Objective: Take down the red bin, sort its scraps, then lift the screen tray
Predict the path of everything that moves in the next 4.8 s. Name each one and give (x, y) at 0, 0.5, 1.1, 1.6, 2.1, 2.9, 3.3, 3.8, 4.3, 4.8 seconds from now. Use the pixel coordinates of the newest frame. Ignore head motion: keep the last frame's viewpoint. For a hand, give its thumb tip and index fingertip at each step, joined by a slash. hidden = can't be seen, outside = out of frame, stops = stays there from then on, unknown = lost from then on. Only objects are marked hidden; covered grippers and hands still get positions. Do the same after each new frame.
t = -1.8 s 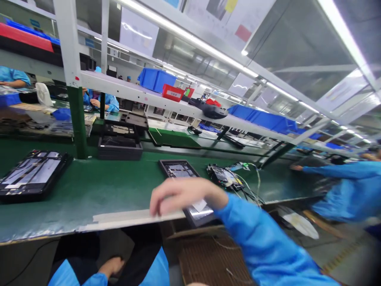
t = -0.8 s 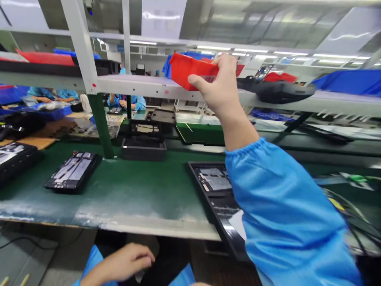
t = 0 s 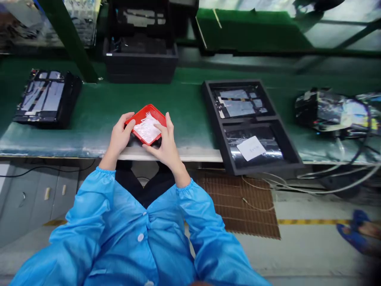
small red plastic bin: (147, 126) (182, 119) (168, 111) (169, 116) (175, 122) (161, 127) (156, 131) (158, 129) (161, 130) (161, 130)
bunch of white paper scraps: (147, 130) (170, 117) (160, 110) (158, 115) (162, 121) (156, 128) stops
left hand: (137, 119)/(136, 113) (141, 120)/(143, 113) (136, 116)/(137, 95) (143, 112)/(144, 102) unknown
right hand: (145, 146)/(155, 127) (176, 126)/(180, 113) (172, 112)/(181, 100) (169, 110)/(180, 97) (171, 111)/(173, 98) (170, 119)/(173, 105) (169, 124)/(174, 108) (166, 126)/(172, 111) (165, 126)/(170, 113) (166, 124)/(169, 113)

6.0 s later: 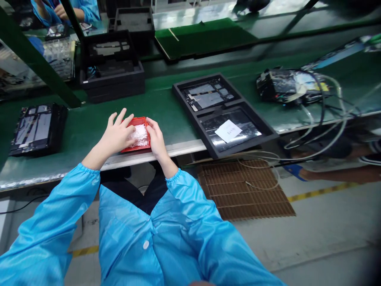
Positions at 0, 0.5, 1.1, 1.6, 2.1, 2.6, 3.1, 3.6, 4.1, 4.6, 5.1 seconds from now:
small red plastic bin: (136, 134) (133, 134) (126, 134) (126, 136) (129, 137) (129, 137) (129, 134) (129, 133) (130, 133) (129, 132) (132, 135)
bunch of white paper scraps: (138, 136) (130, 138) (130, 138) (130, 138) (135, 138) (136, 138) (135, 136) (135, 136) (136, 137) (134, 135) (138, 138)
left hand: (135, 138)/(136, 133) (123, 136)/(130, 128) (98, 121)/(112, 122) (104, 126)/(112, 123) (119, 140)/(123, 136) (123, 135)/(125, 136) (122, 137)/(127, 135) (124, 138)/(130, 132) (126, 137)/(132, 131) (134, 147)/(135, 146) (129, 135)/(130, 142)
right hand: (149, 125)/(146, 118) (148, 120)/(147, 118) (147, 124)/(149, 121) (130, 115)/(134, 114) (136, 124)/(134, 123) (134, 121)/(135, 125) (133, 118)/(137, 123) (134, 117)/(137, 123) (135, 117)/(138, 123) (136, 117)/(139, 122) (134, 120)/(139, 125)

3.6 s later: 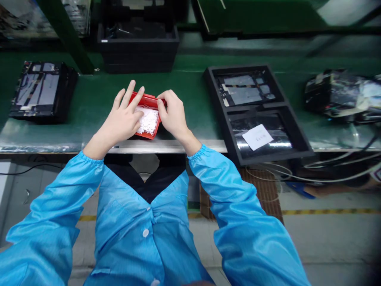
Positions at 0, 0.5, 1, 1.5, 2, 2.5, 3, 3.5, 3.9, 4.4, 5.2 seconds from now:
small red plastic bin: (146, 116) (147, 116) (146, 114) (151, 117) (155, 116) (152, 115) (151, 115) (152, 116) stops
bunch of white paper scraps: (148, 121) (149, 122) (147, 119) (152, 123) (156, 125) (152, 117) (153, 120) (153, 116) (153, 115) (153, 120) (155, 115)
left hand: (139, 120)/(146, 115) (142, 120)/(149, 114) (149, 133)/(149, 132) (147, 119)/(144, 126) (145, 122)/(143, 128) (144, 124)/(142, 129) (143, 126)/(143, 129) (143, 116)/(141, 120) (143, 113)/(139, 118) (143, 129)/(144, 131) (144, 122)/(142, 126)
right hand: (157, 97)/(157, 106) (157, 97)/(158, 106) (158, 97)/(159, 105) (154, 101)/(157, 108) (155, 102)/(159, 111) (159, 104)/(160, 113) (159, 103)/(158, 112) (159, 103)/(160, 113) stops

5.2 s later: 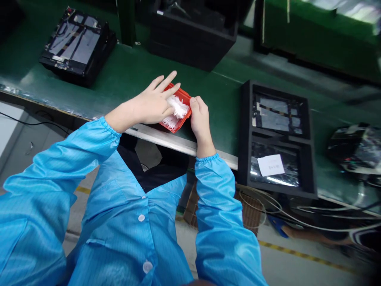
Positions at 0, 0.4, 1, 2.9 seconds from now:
small red plastic bin: (177, 109) (169, 108) (165, 116) hidden
bunch of white paper scraps: (177, 109) (171, 113) (164, 119) hidden
left hand: (170, 112)/(165, 115) (163, 118)/(168, 112) (151, 117)/(157, 120) (151, 127)/(161, 113)
right hand: (192, 97)/(189, 110) (185, 97)/(184, 106) (182, 119)/(185, 128) unknown

